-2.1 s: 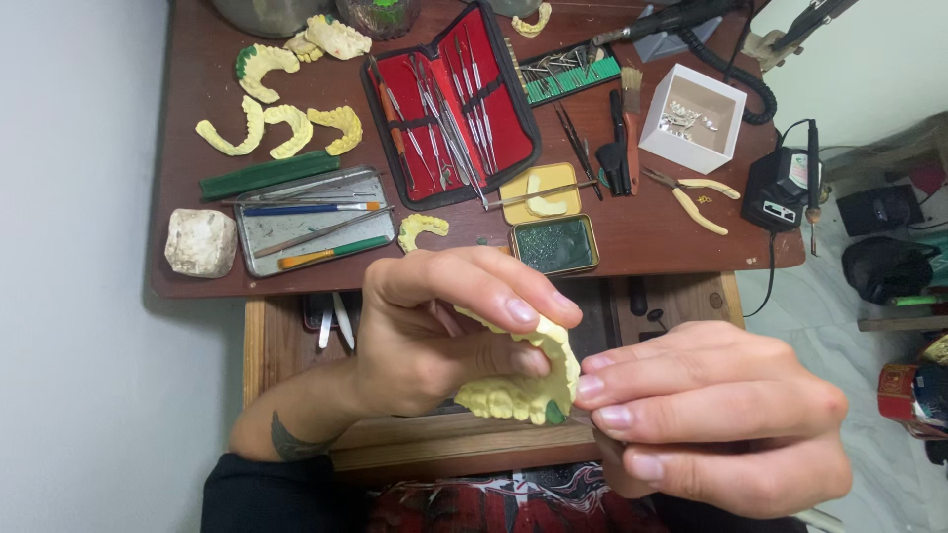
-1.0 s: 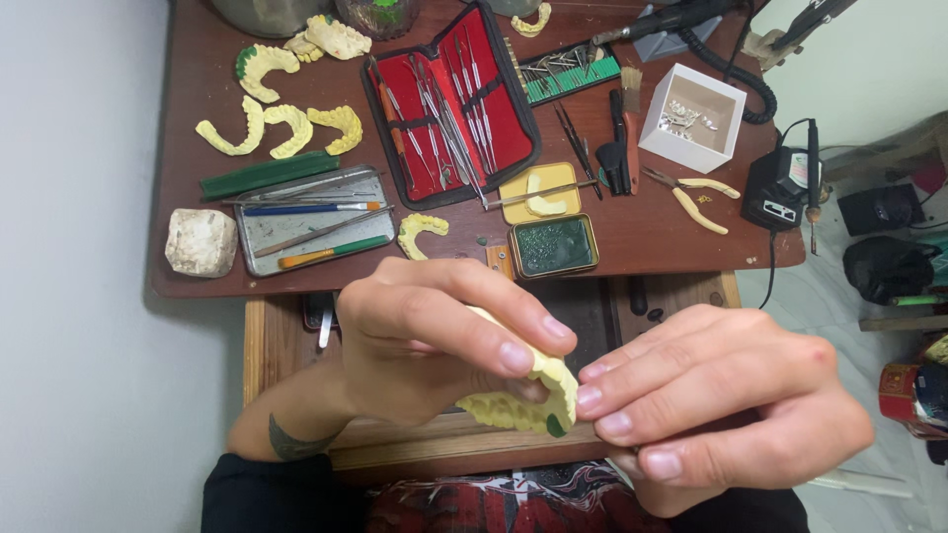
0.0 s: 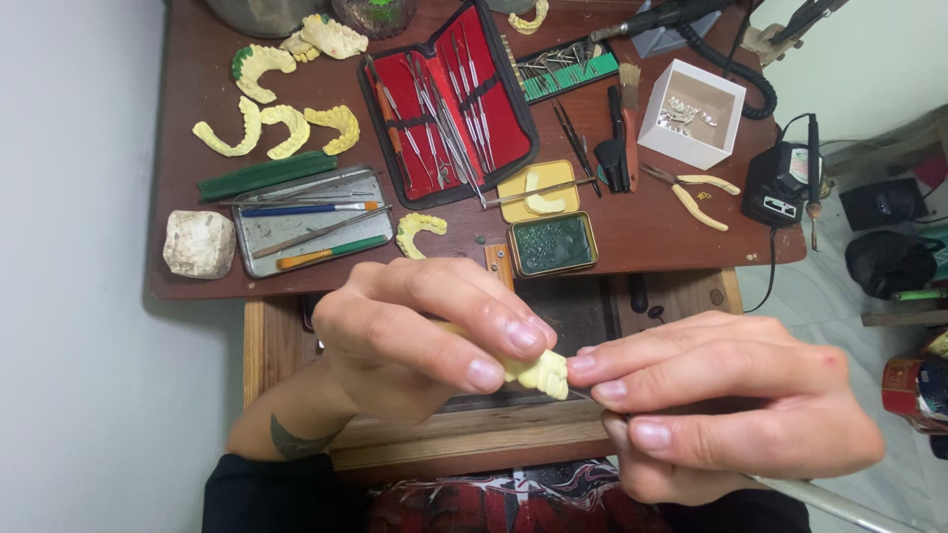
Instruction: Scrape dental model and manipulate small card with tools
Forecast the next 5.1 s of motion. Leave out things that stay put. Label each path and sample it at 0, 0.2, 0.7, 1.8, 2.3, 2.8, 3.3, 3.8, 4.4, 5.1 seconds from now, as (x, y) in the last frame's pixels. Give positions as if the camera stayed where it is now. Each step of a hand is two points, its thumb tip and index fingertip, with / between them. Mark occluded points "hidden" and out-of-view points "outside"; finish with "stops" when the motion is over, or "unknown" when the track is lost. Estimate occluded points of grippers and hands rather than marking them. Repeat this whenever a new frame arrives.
yellow plaster dental model: (533, 370) (533, 371) (533, 371) (507, 400) (514, 400) (380, 316) (416, 238) (478, 231) (576, 345) (579, 375)
silver metal carving tool: (763, 478) (763, 482) (762, 483) (749, 459) (744, 451) (734, 306) hidden hidden hidden hidden
small green wax piece: hidden hidden hidden hidden hidden (459, 339) (450, 260) (517, 229) (593, 350) (601, 383)
left hand: (487, 361)/(488, 377) (479, 362)/(485, 379) (476, 367)/(488, 380) (485, 423)/(457, 408) (487, 430)/(468, 415) (385, 348)/(286, 276) (405, 202)/(404, 175) (462, 221)/(471, 222) (566, 369)/(557, 384) (576, 408)/(567, 424)
right hand: (616, 462)/(637, 432) (606, 448)/(634, 436) (620, 474)/(631, 432) (610, 398)/(646, 413) (610, 399)/(642, 402) (606, 239)/(659, 236) (457, 97)/(467, 95) (547, 196)/(540, 138) (579, 345)/(610, 336) (598, 428)/(613, 363)

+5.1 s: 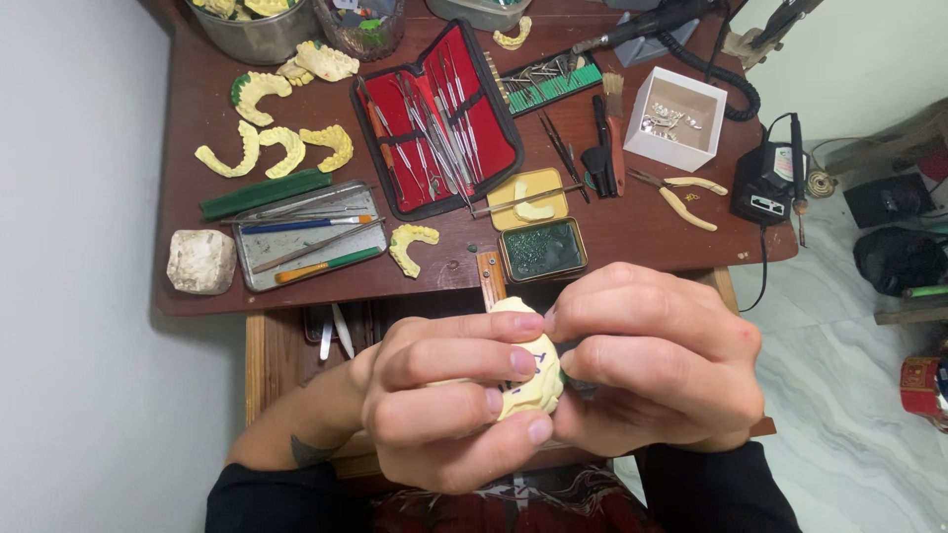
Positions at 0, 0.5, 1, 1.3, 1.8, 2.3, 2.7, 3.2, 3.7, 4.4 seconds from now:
yellow plaster dental model: (530, 367) (514, 378) (405, 243) (387, 219) (411, 171) (386, 169) stops
small green wax piece: (563, 378) (556, 388) (567, 377) (592, 346) (574, 293) (504, 214) (478, 214) (489, 287) (496, 303) (507, 314)
flat pointed needle file: (527, 200) (527, 200) (527, 200) (527, 200) (527, 200) (527, 199) (527, 197) (527, 199) (536, 178) (602, 301)
left hand: (545, 404)/(533, 418) (527, 411)/(508, 433) (423, 215)/(427, 198) (366, 193)/(375, 193) (405, 168)/(390, 163) (507, 235)/(498, 199) (488, 236)/(466, 215) (499, 311)/(477, 278) (509, 332)/(479, 293) (523, 347)/(488, 304)
right hand: (552, 417)/(574, 358) (538, 379)/(558, 358) (538, 374)/(564, 355) (568, 342)/(593, 322) (556, 290)/(586, 275) (504, 213)/(515, 203) (539, 184)/(530, 174) (537, 207)/(532, 200) (545, 189)/(533, 171) (627, 295)/(613, 285)

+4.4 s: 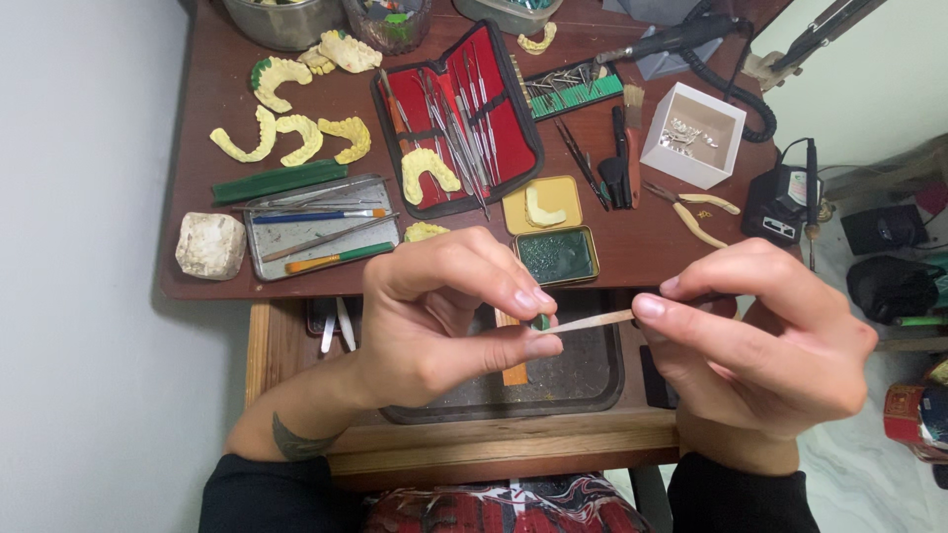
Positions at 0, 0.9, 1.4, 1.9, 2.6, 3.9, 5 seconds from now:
small green wax piece: (541, 321) (553, 348) (555, 350) (552, 351) (552, 359) (552, 357) hidden
flat pointed needle file: (630, 314) (622, 343) (611, 346) (663, 333) (628, 348) (673, 342) (633, 360)
left hand: (554, 355)/(524, 311) (569, 375)/(544, 336) (571, 369)/(550, 340) (563, 373)/(540, 330) (566, 383)/(539, 349) (561, 377)/(539, 338) (574, 390)/(549, 356)
right hand: (660, 310)/(646, 298) (637, 329)/(630, 327) (631, 335)/(624, 331) (689, 335)/(682, 318) (659, 356)/(646, 331) (698, 342)/(692, 328) (658, 363)/(649, 340)

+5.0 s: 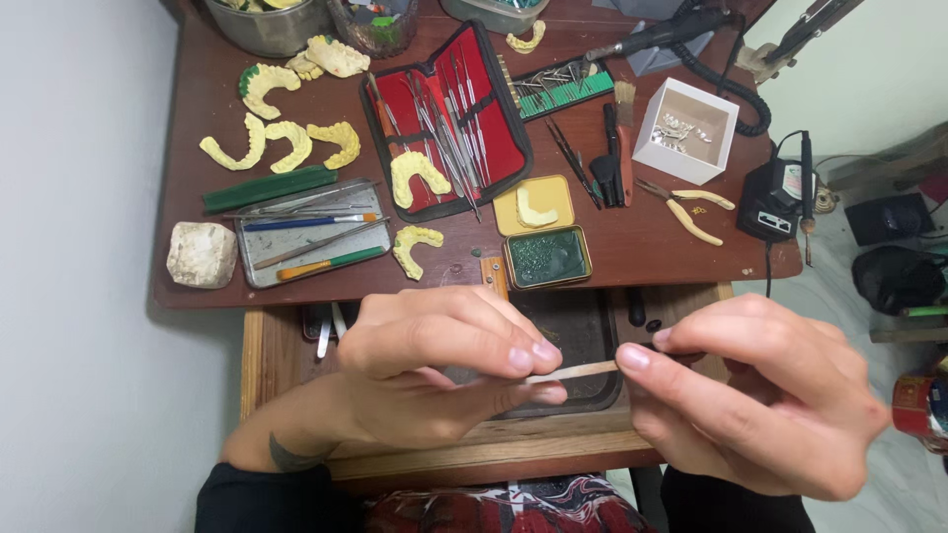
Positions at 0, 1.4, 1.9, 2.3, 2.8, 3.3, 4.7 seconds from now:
flat pointed needle file: (615, 364) (631, 376) (623, 376) (628, 377) (717, 363) (665, 382) (656, 380)
left hand: (555, 396)/(526, 364) (550, 402)/(519, 365) (551, 403)/(519, 371) (555, 406)/(523, 369) (555, 431)/(519, 373) (559, 424)/(521, 377) (549, 404)/(518, 368)
right hand: (641, 367)/(633, 344) (665, 368)/(652, 357) (650, 378)/(641, 354) (659, 365)/(647, 353) (727, 364)/(742, 348) (683, 382)/(681, 367) (670, 376)/(682, 364)

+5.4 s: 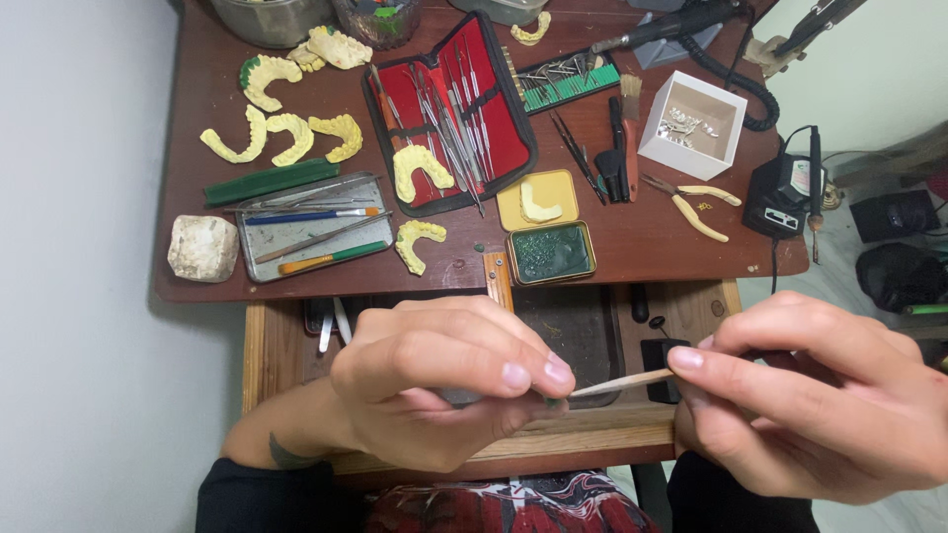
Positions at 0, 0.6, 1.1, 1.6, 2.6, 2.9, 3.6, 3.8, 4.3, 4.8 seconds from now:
small green wax piece: (554, 401) (557, 403) (559, 405) (550, 396) (544, 392) (546, 392) (544, 388) (551, 392) (552, 381) (545, 385)
flat pointed needle file: (668, 372) (664, 376) (664, 380) (684, 379) (672, 370) (674, 372) (655, 375) (649, 383) (630, 378) (678, 362)
left hand: (537, 401)/(517, 377) (542, 401)/(517, 377) (542, 401)/(521, 378) (545, 399)/(518, 374) (559, 431)/(530, 379) (561, 432)/(531, 391) (554, 424)/(514, 396) (557, 422)/(513, 393) (566, 421)/(514, 396) (569, 408)/(523, 393)
right hand: (688, 372)/(683, 353) (683, 368)/(681, 353) (685, 370)/(680, 355) (713, 378)/(700, 352) (691, 372)/(685, 348) (692, 375)/(685, 355) (675, 363)/(672, 352) (676, 361)/(665, 357) (657, 362)/(649, 360) (697, 373)/(693, 348)

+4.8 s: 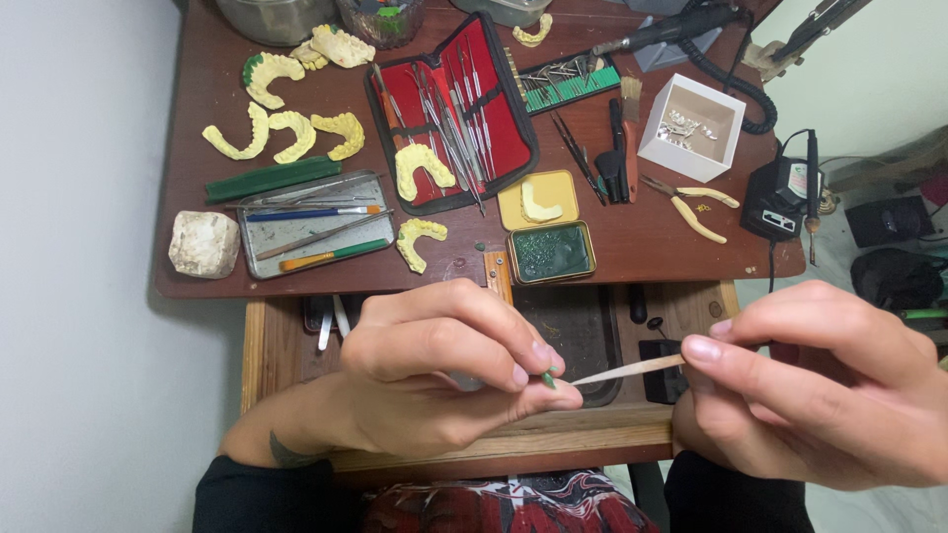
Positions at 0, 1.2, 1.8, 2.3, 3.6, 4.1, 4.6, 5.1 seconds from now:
small green wax piece: (548, 381) (556, 386) (555, 388) (563, 390) (562, 390) (564, 394) hidden hidden
flat pointed needle file: (678, 360) (628, 365) (632, 364) (633, 363) (631, 363) (653, 372) (624, 377) (605, 380)
left hand: (572, 403)/(527, 388) (573, 411)/(533, 396) (568, 407)/(530, 398) (576, 417)/(538, 403) (576, 414)/(538, 400) (573, 416)/(536, 403) (577, 425)/(536, 410) (573, 424)/(529, 409)
right hand: (697, 370)/(694, 346) (661, 366)/(643, 341) (668, 362)/(649, 341) (669, 368)/(648, 342) (661, 369)/(652, 341) (673, 378)/(668, 347) (656, 360)/(641, 352) (636, 376)/(623, 355)

